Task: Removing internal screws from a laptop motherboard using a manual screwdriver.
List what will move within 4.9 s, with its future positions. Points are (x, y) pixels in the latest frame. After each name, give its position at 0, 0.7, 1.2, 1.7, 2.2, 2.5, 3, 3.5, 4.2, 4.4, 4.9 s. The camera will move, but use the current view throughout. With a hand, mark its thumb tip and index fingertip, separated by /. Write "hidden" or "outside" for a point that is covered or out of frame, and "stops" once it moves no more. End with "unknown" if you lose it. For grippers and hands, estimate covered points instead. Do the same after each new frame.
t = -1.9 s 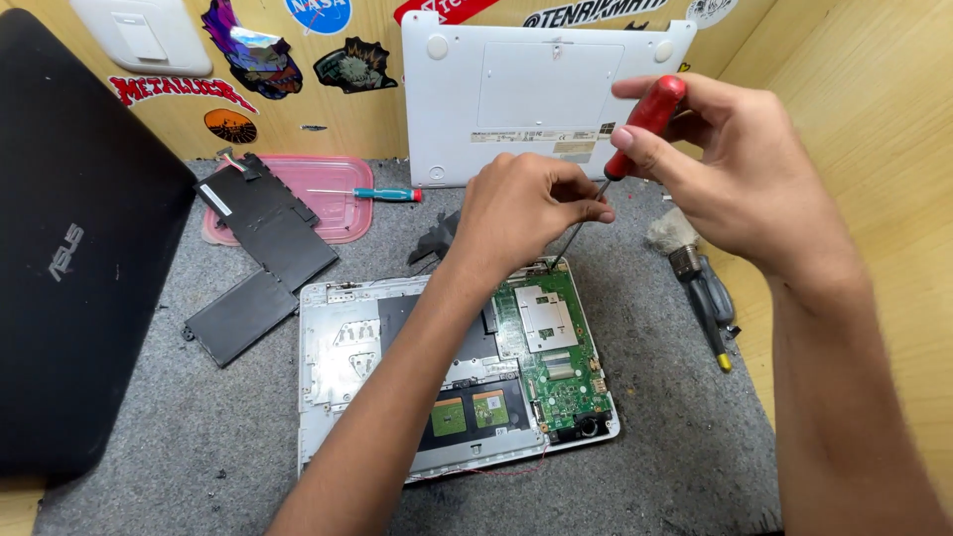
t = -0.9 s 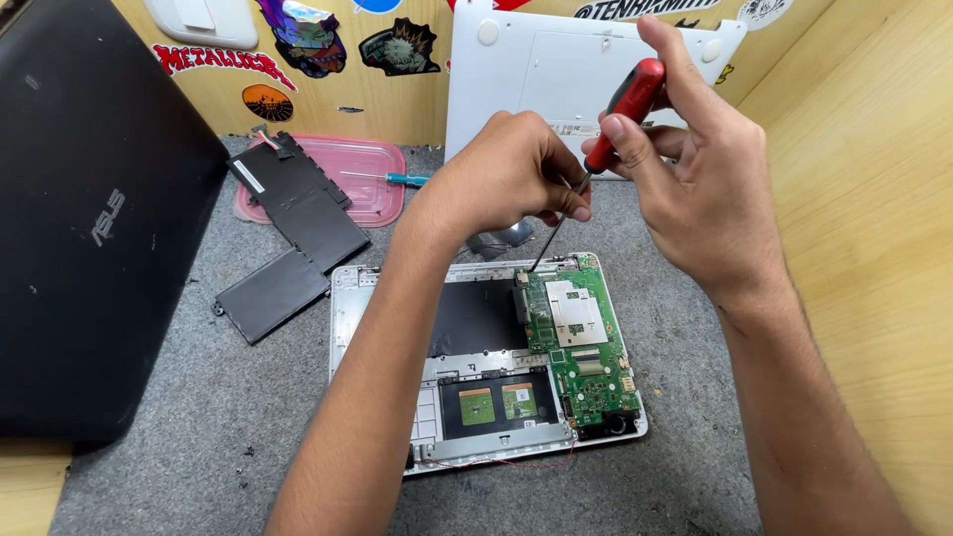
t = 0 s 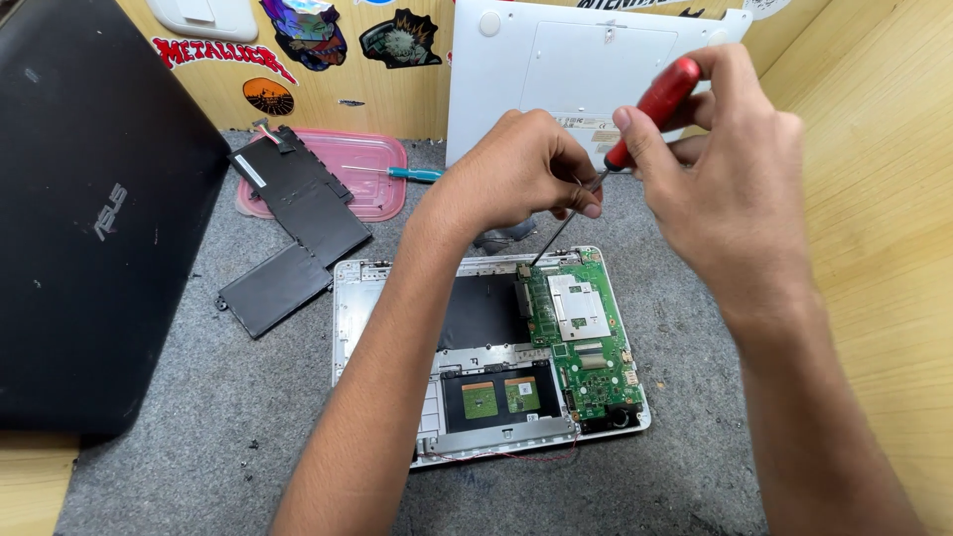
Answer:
red-handled screwdriver: (615, 161) (615, 170) (587, 160) (570, 163) (591, 156) (597, 151) (585, 164) (572, 173) (584, 146) (580, 165) (578, 187)
left hand: (582, 206)/(592, 213) (636, 182)/(645, 177) (603, 179)/(607, 161) (585, 178)/(544, 172) (620, 174)/(581, 162) (605, 172)/(618, 193) (580, 200)/(595, 207) (576, 209)/(606, 213) (596, 52)/outside (610, 40)/(659, 51) (640, 94)/(656, 107)
right hand: (622, 118)/(663, 95) (631, 105)/(659, 124) (608, 88)/(622, 97) (578, 114)/(568, 101) (594, 89)/(569, 85) (606, 100)/(590, 100) outside/(650, 88) outside/(623, 104) (600, 34)/(588, 89) (571, 57)/(580, 121) (562, 103)/(574, 130)

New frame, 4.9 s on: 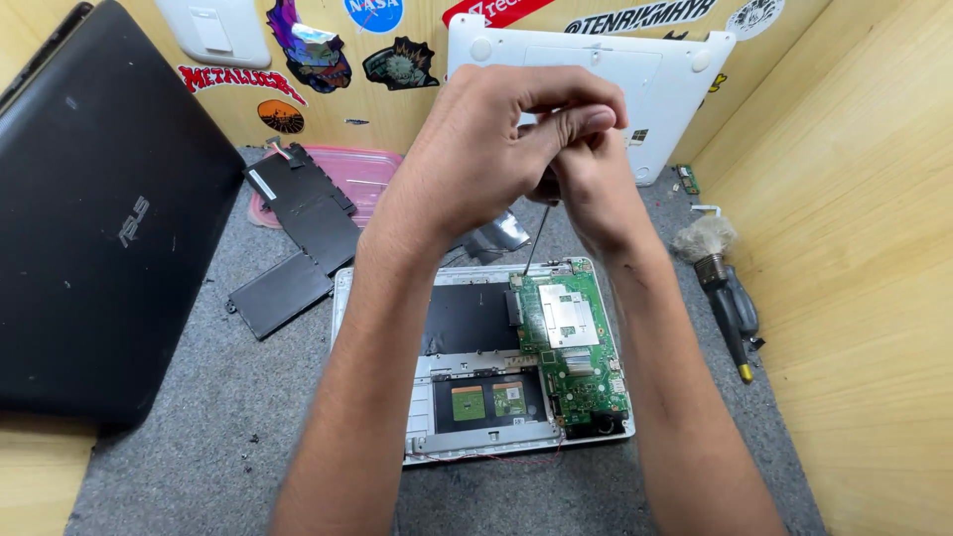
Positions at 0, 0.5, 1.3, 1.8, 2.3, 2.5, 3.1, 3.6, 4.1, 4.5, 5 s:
red-handled screwdriver: (552, 197) (562, 180) (576, 165) (575, 166) (567, 170) (575, 154) (566, 166) (560, 174) (561, 186) (705, 137) (718, 206)
left hand: (601, 112)/(616, 123) (583, 131)/(579, 148) (596, 173)/(608, 171) (597, 201)/(597, 186) (588, 174)/(588, 178) (574, 207)/(591, 196) (560, 244)/(558, 234) (543, 237)/(558, 228) (551, 246)/(560, 228) (533, 264)/(537, 262) (518, 268)/(516, 274)
right hand: (541, 119)/(552, 144) (574, 27)/(598, 98) (598, 77)/(599, 81) (581, 150)/(580, 141) (555, 110)/(610, 108) (568, 99)/(611, 108) (576, 133)/(605, 80) (572, 136)/(565, 88) (565, 157)/(553, 87) (803, 74)/(844, 12) (806, 181)/(840, 155)

